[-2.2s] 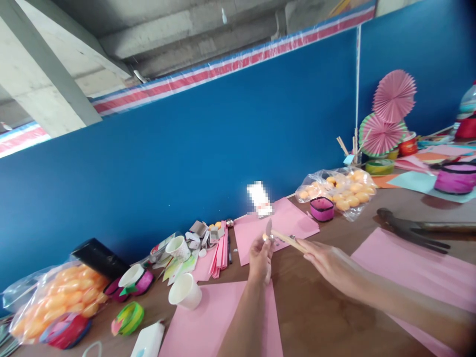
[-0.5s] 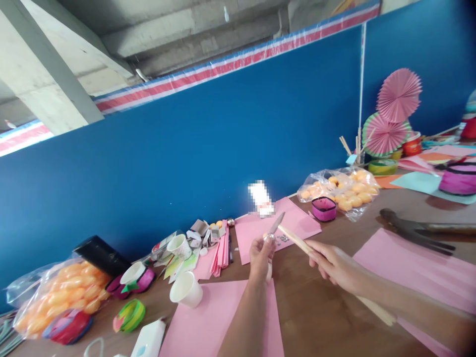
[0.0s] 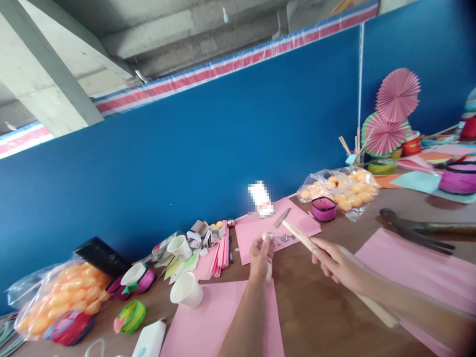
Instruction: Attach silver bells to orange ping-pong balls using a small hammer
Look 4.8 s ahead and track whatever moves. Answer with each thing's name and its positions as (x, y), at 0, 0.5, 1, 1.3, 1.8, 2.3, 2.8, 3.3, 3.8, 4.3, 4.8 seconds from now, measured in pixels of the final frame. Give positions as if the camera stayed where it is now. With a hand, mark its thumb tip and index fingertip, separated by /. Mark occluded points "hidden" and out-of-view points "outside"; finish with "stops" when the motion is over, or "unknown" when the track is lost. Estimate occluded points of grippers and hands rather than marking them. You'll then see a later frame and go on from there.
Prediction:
small wooden-handled hammer: (318, 254) (314, 259) (315, 255) (315, 255) (314, 254) (310, 255) (312, 251) (312, 252) (310, 251) (306, 251) (304, 251)
right hand: (312, 250)/(310, 257) (308, 255)/(301, 255) (311, 253)/(302, 252) (311, 252)/(300, 250) (312, 252)/(301, 248) (312, 254)/(302, 251) (314, 252)/(301, 245) (314, 253)/(302, 243) (315, 254)/(303, 245) (313, 256)/(299, 245) (313, 256)/(297, 241)

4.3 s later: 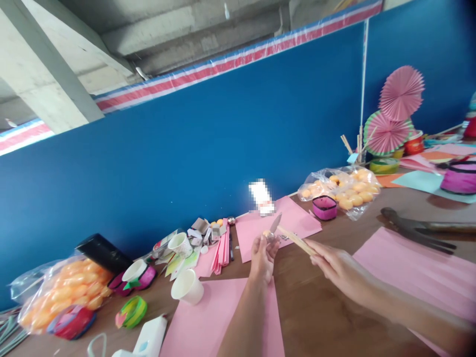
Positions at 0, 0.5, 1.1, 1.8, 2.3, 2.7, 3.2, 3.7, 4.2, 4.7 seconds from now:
small wooden-handled hammer: (307, 249) (305, 249) (304, 245) (332, 240) (348, 236) (356, 239) (362, 240) stops
orange ping-pong ball with silver studs: (268, 236) (266, 237) (268, 237) (268, 237) (268, 237) (268, 237) (267, 237) (266, 236) (259, 234) (229, 214)
left hand: (264, 235)/(266, 234) (264, 234)/(267, 235) (262, 233)/(269, 234) (263, 234)/(267, 234) (263, 235)/(267, 235) (262, 235)/(268, 234) (262, 237)/(268, 233) (261, 235)/(267, 233) (252, 233)/(261, 230) (222, 216)/(231, 213)

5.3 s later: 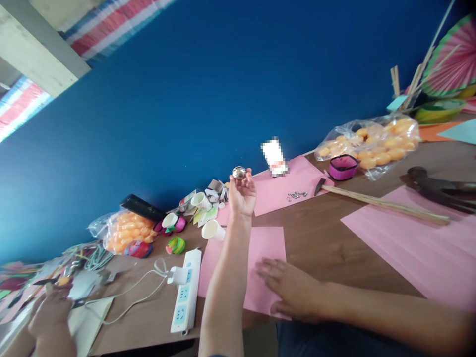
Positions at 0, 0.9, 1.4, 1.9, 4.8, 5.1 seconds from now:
orange ping-pong ball with silver studs: (239, 174) (285, 176) (301, 153) (251, 163) (304, 177) (298, 177)
left hand: (232, 176)/(243, 172) (277, 178)/(290, 175) (290, 154)/(309, 153) (244, 170)/(257, 156) (263, 190)/(264, 183) (286, 184)/(282, 181)

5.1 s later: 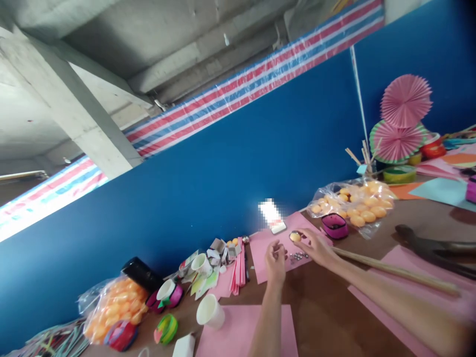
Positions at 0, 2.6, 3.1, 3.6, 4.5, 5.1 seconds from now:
orange ping-pong ball with silver studs: (295, 237) (301, 239) (298, 240) (295, 244) (293, 247) (284, 250)
right hand: (297, 241)/(294, 231) (296, 255)/(294, 256) (303, 252)/(297, 234) (302, 251)/(297, 242) (303, 253)/(302, 247) (303, 253)/(304, 254)

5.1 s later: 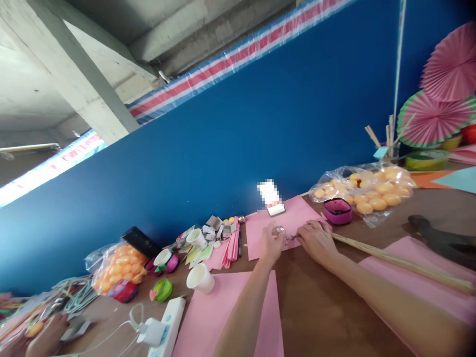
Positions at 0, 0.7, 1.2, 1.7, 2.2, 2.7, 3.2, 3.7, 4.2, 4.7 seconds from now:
left hand: (282, 230)/(277, 219) (277, 234)/(273, 225) (272, 233)/(273, 226) (278, 235)/(276, 224) (279, 235)/(280, 226) (282, 239)/(279, 228) stops
right hand: (298, 235)/(299, 237) (298, 233)/(294, 233) (299, 234)/(297, 237) (296, 230)/(294, 231) (289, 232)/(289, 233) (289, 234)/(289, 235) (288, 235)/(288, 239) stops

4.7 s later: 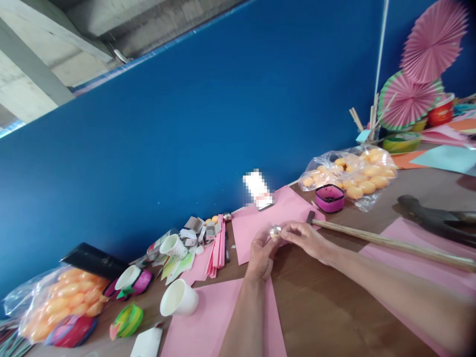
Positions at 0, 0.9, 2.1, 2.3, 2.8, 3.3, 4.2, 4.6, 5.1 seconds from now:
small wooden-handled hammer: (389, 242) (389, 242) (389, 242) (389, 242) (389, 242) (389, 242) (378, 240) (355, 216) (316, 229)
left hand: (278, 237)/(272, 222) (277, 236)/(272, 224) (279, 236)/(275, 223) (279, 236)/(274, 223) (281, 236)/(277, 224) (278, 234)/(279, 225) (269, 231)/(273, 226) (272, 233)/(265, 221) (273, 233)/(269, 226)
right hand: (283, 233)/(283, 239) (282, 234)/(282, 239) (284, 235)/(284, 239) (283, 235)/(284, 238) (283, 235)/(286, 238) (283, 232)/(284, 233) (330, 225)/(323, 220) (317, 213)/(310, 211) (292, 228)/(283, 219)

